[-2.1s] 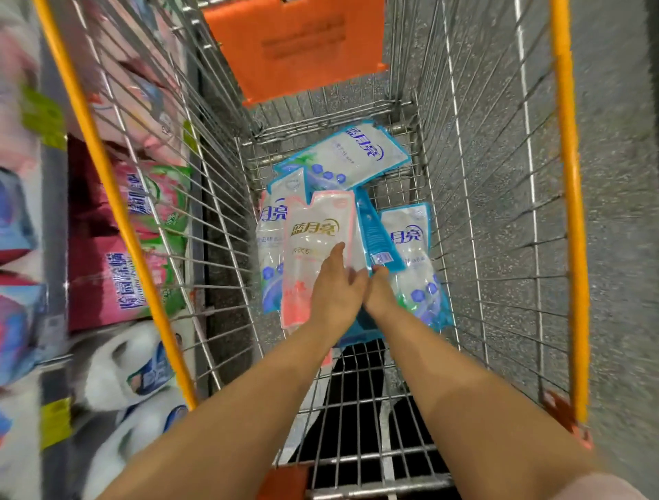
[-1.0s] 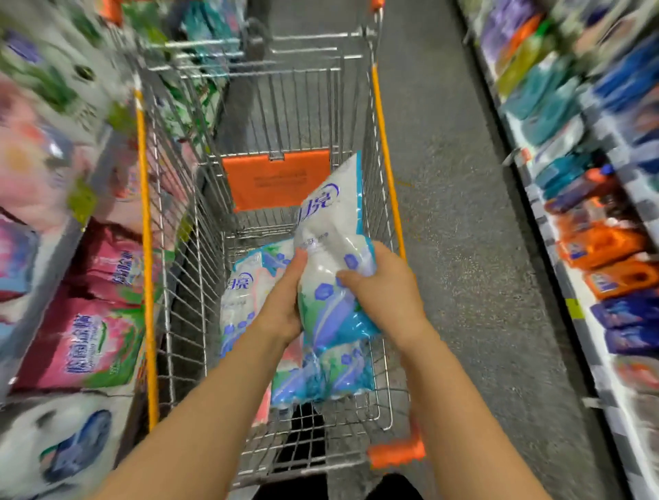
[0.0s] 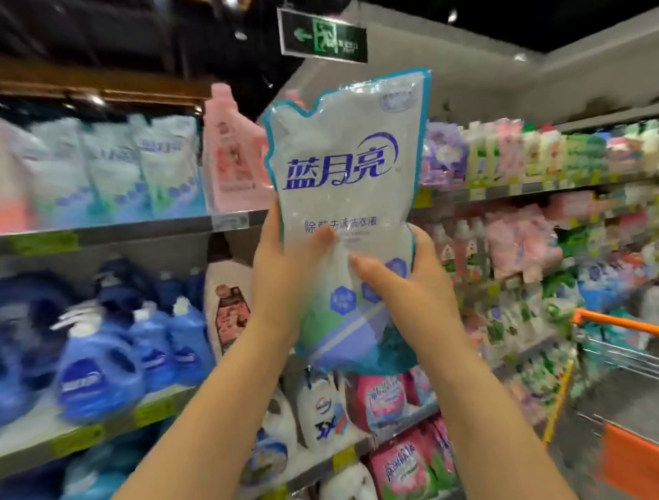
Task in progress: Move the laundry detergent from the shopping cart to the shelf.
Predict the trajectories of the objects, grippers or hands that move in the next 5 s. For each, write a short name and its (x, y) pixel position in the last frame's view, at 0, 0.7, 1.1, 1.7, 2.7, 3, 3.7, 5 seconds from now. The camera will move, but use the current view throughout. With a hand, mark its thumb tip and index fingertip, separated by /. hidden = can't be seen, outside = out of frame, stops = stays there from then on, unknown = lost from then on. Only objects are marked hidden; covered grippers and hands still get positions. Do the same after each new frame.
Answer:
white and teal detergent pouch: (348, 222) (89, 124) (89, 152) (102, 172) (99, 175) (99, 173) stops
left hand: (334, 231)/(309, 195) (74, 116)/(52, 105) (81, 140)/(66, 133) (98, 172)/(89, 165) (103, 187)/(83, 179) (102, 187)/(88, 179) (109, 183)/(93, 177) (108, 182)/(109, 168)
right hand: (346, 261)/(377, 227) (96, 135)/(107, 136) (89, 154)/(96, 158) (104, 178)/(117, 170) (110, 204)/(109, 172) (114, 212)/(102, 186) (117, 211)/(105, 182) (156, 183)/(141, 153)

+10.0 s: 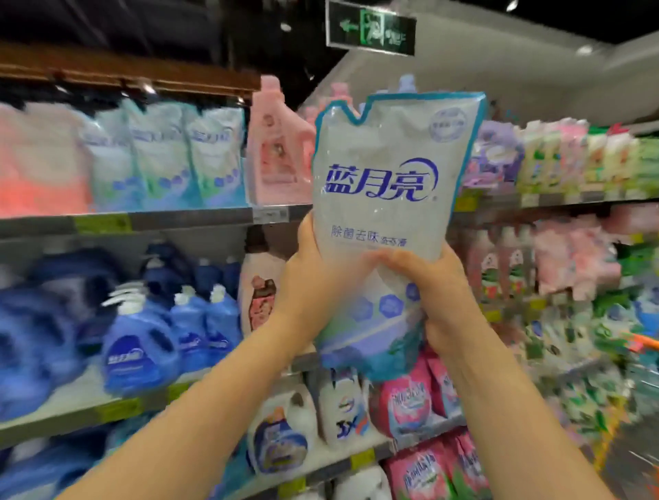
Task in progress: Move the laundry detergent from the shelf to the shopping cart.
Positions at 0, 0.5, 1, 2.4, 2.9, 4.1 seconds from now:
white and teal detergent pouch: (383, 235) (145, 140) (116, 110) (91, 160) (91, 159) (85, 157)
left hand: (392, 256)/(335, 210) (155, 146)/(123, 121) (109, 107)/(78, 93) (98, 181)/(59, 142) (98, 184)/(74, 149) (95, 184)/(92, 173)
right hand: (375, 258)/(380, 225) (153, 151)/(155, 130) (110, 113)/(107, 98) (99, 183)/(96, 140) (97, 187)/(91, 148) (119, 189)/(103, 152)

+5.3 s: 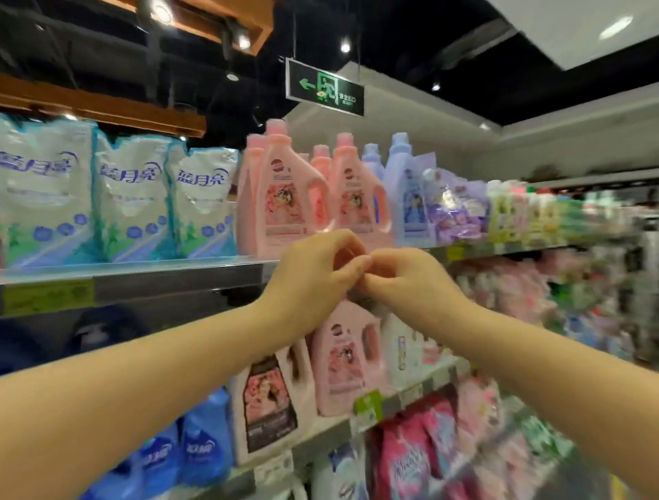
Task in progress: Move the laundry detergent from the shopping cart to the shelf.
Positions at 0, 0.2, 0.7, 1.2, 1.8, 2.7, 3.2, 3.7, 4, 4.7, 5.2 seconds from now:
white and pink detergent pouch: hidden hidden outside outside outside outside outside (354, 308) (61, 226) outside outside
left hand: (371, 255)/(369, 258) (552, 300)/(541, 303) outside outside outside outside outside (295, 313)/(328, 332) (7, 228)/(32, 244) outside outside
right hand: (354, 280)/(349, 293) (526, 317)/(516, 331) outside outside outside outside outside (373, 291)/(344, 300) (65, 190)/(117, 219) outside outside

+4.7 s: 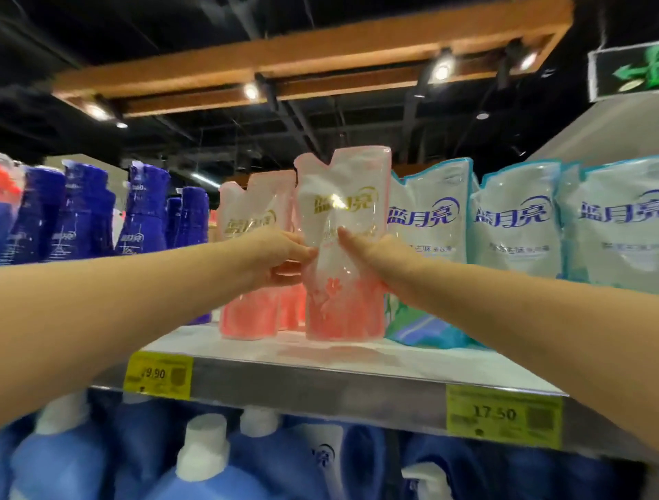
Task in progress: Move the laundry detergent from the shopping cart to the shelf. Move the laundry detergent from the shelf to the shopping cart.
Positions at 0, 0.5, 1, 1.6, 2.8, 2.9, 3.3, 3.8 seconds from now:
white and pink detergent pouch: (345, 245) (342, 245) (338, 264) (329, 263) (330, 252) (330, 252) hidden hidden
left hand: (319, 258)/(323, 259) (320, 253)/(322, 254) (317, 274)/(315, 270) (335, 310)/(306, 255) (542, 282)/(544, 268) outside unknown
right hand: (322, 217)/(340, 246) (323, 235)/(348, 250) (327, 290)/(343, 294) (321, 312)/(343, 314) (492, 326)/(495, 321) outside unknown

